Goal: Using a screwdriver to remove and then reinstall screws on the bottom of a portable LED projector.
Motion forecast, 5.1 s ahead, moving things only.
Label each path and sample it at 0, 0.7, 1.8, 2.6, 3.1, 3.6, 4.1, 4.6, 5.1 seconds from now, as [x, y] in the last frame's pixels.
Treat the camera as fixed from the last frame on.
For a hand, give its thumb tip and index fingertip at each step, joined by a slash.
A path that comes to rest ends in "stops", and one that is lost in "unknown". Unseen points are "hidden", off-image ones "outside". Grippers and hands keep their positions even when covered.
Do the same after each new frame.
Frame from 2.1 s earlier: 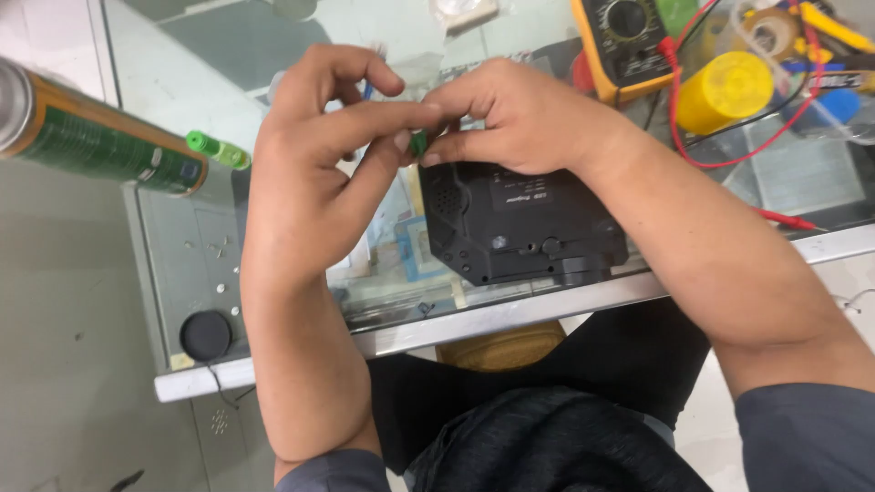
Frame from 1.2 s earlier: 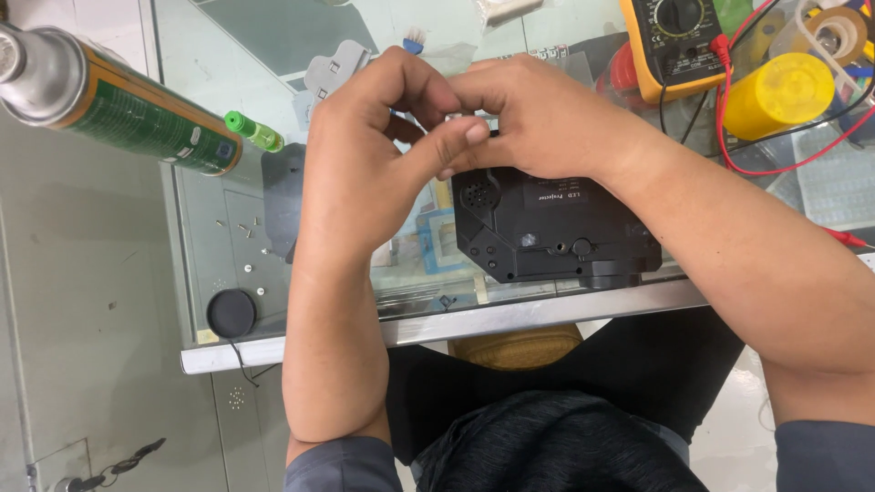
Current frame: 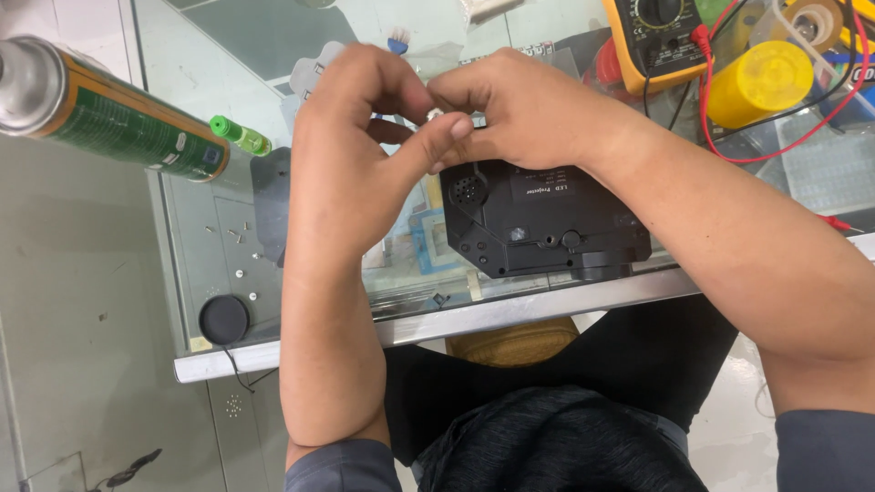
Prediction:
green-handled screwdriver: [436, 120] [437, 119] [430, 115] [420, 236] [446, 231] [440, 281] [502, 294] [503, 275] [250, 191]
black portable LED projector: [543, 202] [543, 202] [543, 202] [559, 205] stops
left hand: [459, 120]/[417, 108] [456, 120]/[439, 84] [439, 97]/[426, 90] [432, 237]/[413, 197] [464, 236]/[436, 189] [449, 289]/[459, 284] [477, 281]/[488, 267] [487, 250]/[469, 272] [267, 189]/[258, 205]
right hand: [429, 155]/[465, 140] [434, 141]/[473, 147] [580, 155]/[557, 98] [513, 218]/[463, 181] [515, 217]/[469, 179] stops

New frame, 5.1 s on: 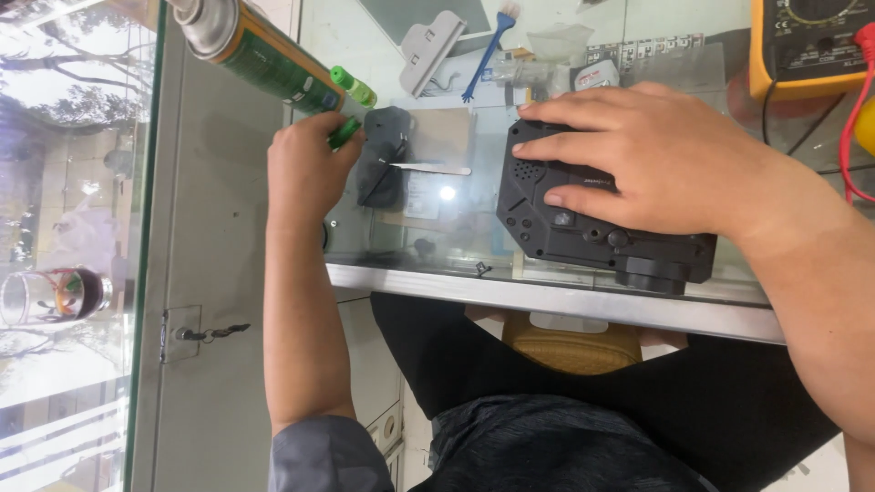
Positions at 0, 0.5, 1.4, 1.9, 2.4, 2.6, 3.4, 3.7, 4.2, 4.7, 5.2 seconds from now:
green-handled screwdriver: [343, 134] [362, 125] [497, 260] [545, 266] [506, 255] [486, 240] [424, 210] [477, 253] [470, 254] [515, 268] [491, 265]
left hand: [357, 135]/[347, 147] [373, 127]/[370, 109] [495, 253]/[521, 230] [499, 229]/[513, 253] [495, 238]/[532, 232] [514, 243]/[532, 234] [447, 208]/[463, 212] [481, 247]/[488, 231] [499, 245]/[501, 243] [512, 226]/[522, 229] [499, 253]/[522, 233]

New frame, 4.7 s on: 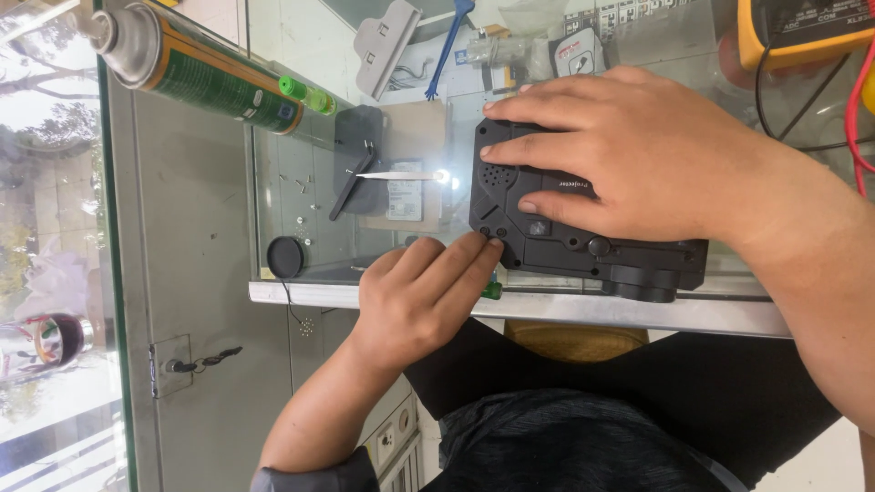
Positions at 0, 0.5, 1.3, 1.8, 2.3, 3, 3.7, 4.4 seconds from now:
green-handled screwdriver: [489, 290] [467, 284] [435, 183] [442, 186] [453, 213] [469, 254] [459, 256] [465, 228]
left hand: [481, 243]/[494, 245] [475, 268]/[497, 247] [407, 179]/[455, 148] [413, 182]/[461, 152] [478, 273]/[504, 271] [447, 251]/[488, 246] [442, 260]/[486, 260] [495, 234]/[457, 227]

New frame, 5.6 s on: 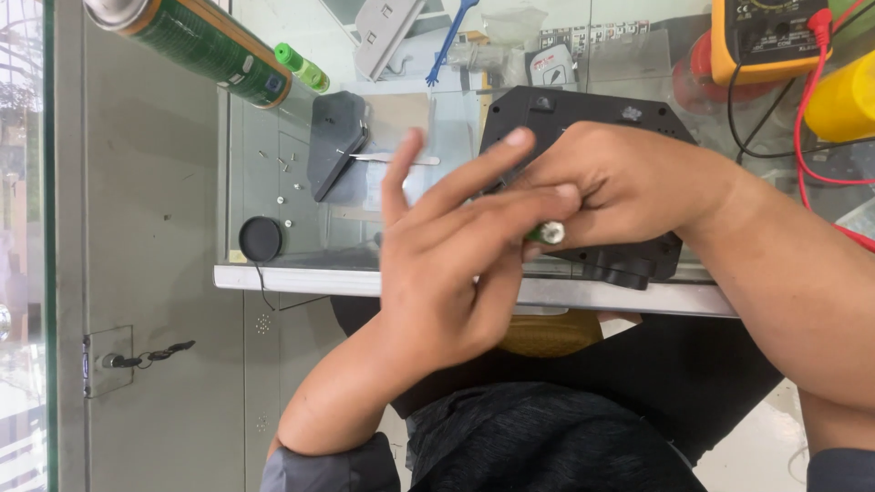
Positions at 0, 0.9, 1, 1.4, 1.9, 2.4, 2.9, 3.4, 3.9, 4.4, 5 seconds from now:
green-handled screwdriver: [541, 234] [536, 225] [539, 228] [528, 219] [515, 209] [515, 214] [509, 213] [503, 212] [422, 146] [331, 70] [472, 126]
left hand: [500, 223]/[564, 208] [525, 224]/[553, 211] [521, 223]/[559, 197] [514, 217]/[521, 209] [571, 223]/[532, 184] [493, 207]/[532, 190] [539, 235]/[552, 217] [532, 206]/[497, 205] [496, 209]/[520, 189] outside [517, 158]/[510, 108]
right hand: [528, 243]/[526, 241] [520, 229]/[527, 235] [517, 237]/[530, 230] [510, 242]/[509, 237] [515, 222]/[516, 224] [514, 222]/[503, 228] [505, 236]/[510, 229] [510, 230]/[472, 222] [489, 235]/[526, 222] [658, 27]/[621, 30] [614, 150]/[584, 102]

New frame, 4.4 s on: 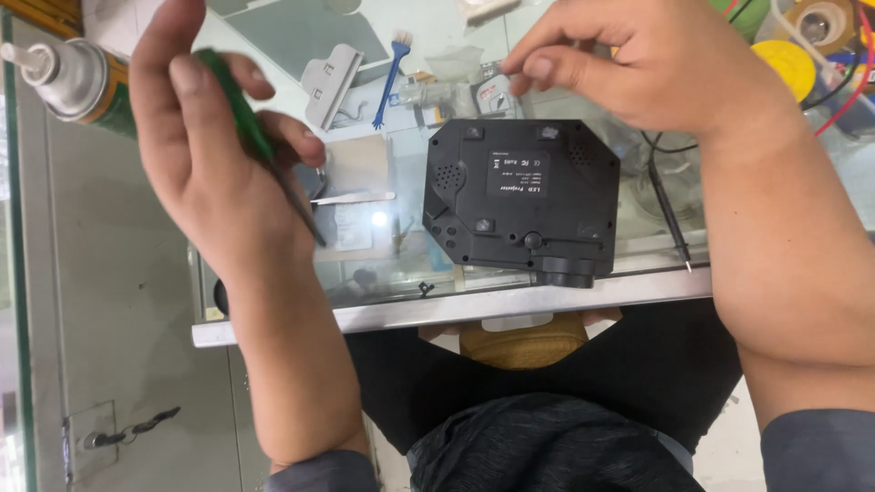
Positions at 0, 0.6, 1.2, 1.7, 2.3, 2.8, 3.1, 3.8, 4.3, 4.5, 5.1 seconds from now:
green-handled screwdriver: [257, 137] [405, 162] [415, 165] [314, 116] hidden hidden hidden [542, 268] [560, 282] [554, 290] [466, 252]
black portable LED projector: [521, 195] [522, 194] [524, 196] [525, 194] [534, 194] [529, 193] [527, 194] [534, 194] stops
left hand: [178, 68]/[188, 9] [449, 184]/[438, 141] [465, 202]/[447, 144] [336, 100]/[352, 103] [256, 195]/[263, 189] [284, 180]/[281, 153] [273, 182]/[276, 183] [557, 241]/[561, 239] [552, 234]/[571, 233] [549, 240]/[570, 238] [498, 220]/[509, 219]
right hand: [532, 63]/[507, 67] [533, 165]/[503, 127] [522, 170]/[489, 123] [523, 169]/[479, 121] [532, 156]/[489, 115] [523, 157]/[483, 118] [522, 156]/[481, 117] [524, 159]/[483, 122] stops

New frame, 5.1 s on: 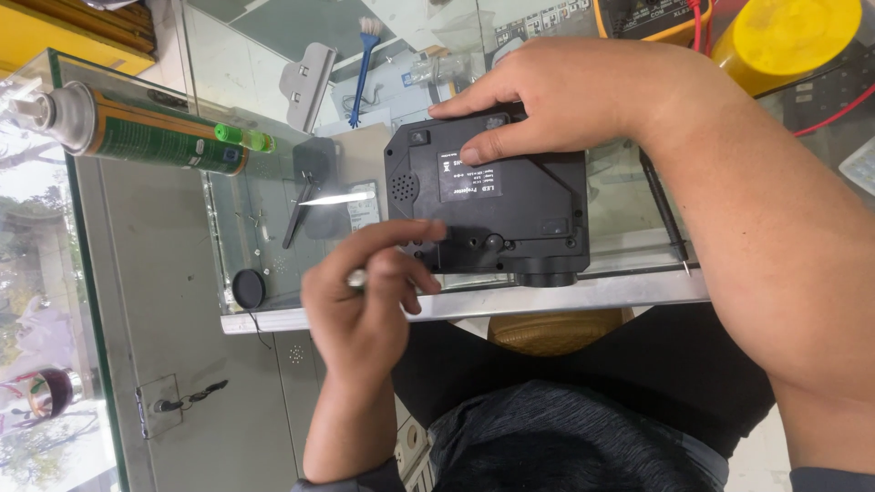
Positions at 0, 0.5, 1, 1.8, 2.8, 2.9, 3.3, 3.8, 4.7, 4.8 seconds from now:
green-handled screwdriver: [362, 279] [410, 140] [438, 157] [465, 237] [463, 239] [453, 229] [465, 250] [481, 239] [469, 229] [472, 222]
black portable LED projector: [487, 193] [485, 195] [486, 196] [483, 195] [483, 193] [481, 192] [481, 194] [481, 192] [408, 263] [408, 263]
left hand: [386, 248]/[425, 236] [410, 144]/[442, 106] [446, 172]/[481, 140] [463, 251]/[478, 210] [462, 248]/[432, 235] [461, 239]/[423, 226] [448, 265]/[452, 249] [484, 254]/[475, 202] [448, 254]/[437, 241] [442, 250]/[433, 237]
right hand: [467, 161]/[432, 114] [457, 152]/[450, 130] [466, 150]/[438, 140] [465, 160]/[429, 118] [463, 159]/[430, 117] [465, 159]/[428, 117] [463, 159]/[428, 117] [466, 151]/[427, 115] [492, 244]/[511, 245] [495, 245]/[509, 242]

